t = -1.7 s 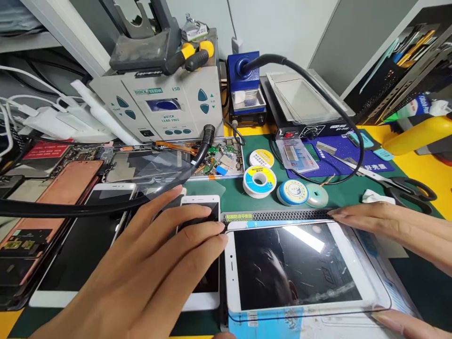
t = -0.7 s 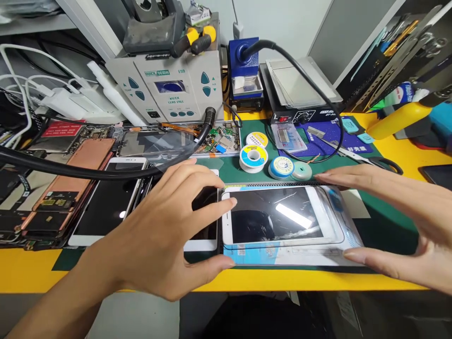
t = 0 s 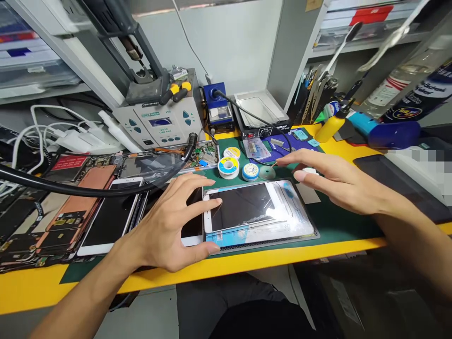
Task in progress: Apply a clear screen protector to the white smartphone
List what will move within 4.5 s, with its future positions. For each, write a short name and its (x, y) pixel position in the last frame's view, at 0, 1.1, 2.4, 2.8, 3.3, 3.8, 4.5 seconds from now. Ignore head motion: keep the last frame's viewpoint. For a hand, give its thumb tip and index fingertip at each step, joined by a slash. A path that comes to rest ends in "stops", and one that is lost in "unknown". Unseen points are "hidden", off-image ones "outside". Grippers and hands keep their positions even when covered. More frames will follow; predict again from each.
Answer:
left hand: (213, 239)/(223, 205) (256, 247)/(261, 202) (259, 228)/(266, 189) (244, 232)/(251, 194) (247, 232)/(251, 193) (257, 229)/(258, 190) (213, 235)/(224, 196)
right hand: (294, 174)/(278, 166) (305, 162)/(282, 158) (304, 159)/(284, 156) (302, 160)/(283, 155) (301, 162)/(281, 157) (300, 162)/(280, 157) (298, 164)/(279, 159)

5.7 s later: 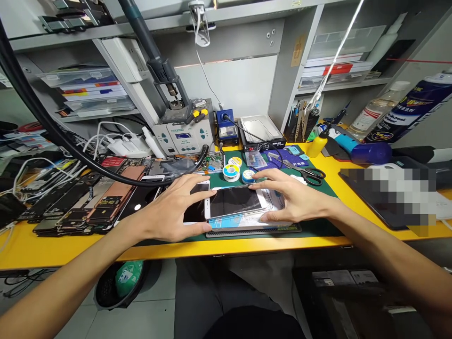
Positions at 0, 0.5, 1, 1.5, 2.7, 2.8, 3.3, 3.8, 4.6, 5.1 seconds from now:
left hand: (208, 226)/(218, 194) (202, 228)/(212, 197) (202, 215)/(212, 201) (204, 217)/(214, 205) (204, 216)/(219, 207) (204, 216)/(219, 207) (206, 216)/(222, 209) (207, 216)/(227, 212) (206, 215)/(226, 218) (208, 222)/(236, 217)
right hand: (263, 221)/(249, 189) (263, 215)/(251, 192) (265, 214)/(255, 193) (268, 216)/(257, 198) (268, 212)/(256, 202) stops

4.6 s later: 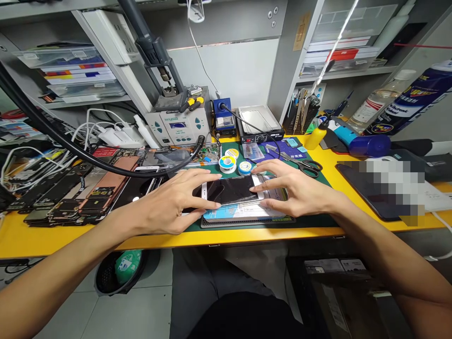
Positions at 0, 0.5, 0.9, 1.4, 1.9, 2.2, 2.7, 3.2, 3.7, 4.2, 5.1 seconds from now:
left hand: (200, 206)/(221, 209) (202, 213)/(231, 208) (208, 213)/(237, 205) (217, 212)/(247, 204) (231, 211)/(258, 204) (239, 211)/(264, 200) (203, 181)/(202, 178) (207, 201)/(209, 184) (204, 211)/(207, 178) stops
right hand: (263, 202)/(251, 193) (263, 202)/(251, 192) (265, 203)/(252, 192) (266, 204)/(250, 182) (267, 205)/(252, 182) (268, 204)/(252, 179) (268, 205)/(251, 174) stops

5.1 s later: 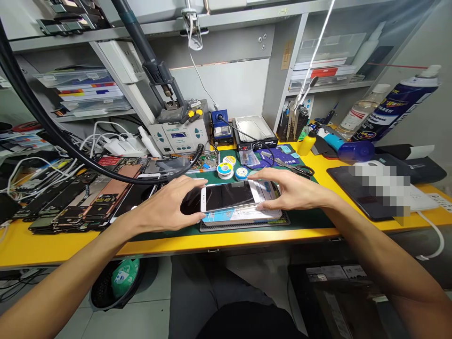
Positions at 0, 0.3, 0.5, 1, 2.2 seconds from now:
white smartphone: (230, 195) (230, 195) (230, 196) (226, 190) (232, 168)
clear screen protector: (232, 198) (232, 198) (233, 197) (230, 192) (235, 174)
left hand: (202, 214)/(206, 183) (211, 201)/(206, 182) (216, 199)/(209, 184) (215, 181)/(206, 179) (222, 132)/(223, 139)
right hand: (259, 206)/(247, 179) (258, 208)/(246, 179) (256, 207)/(246, 181) (252, 206)/(245, 179) (239, 171)/(256, 170)

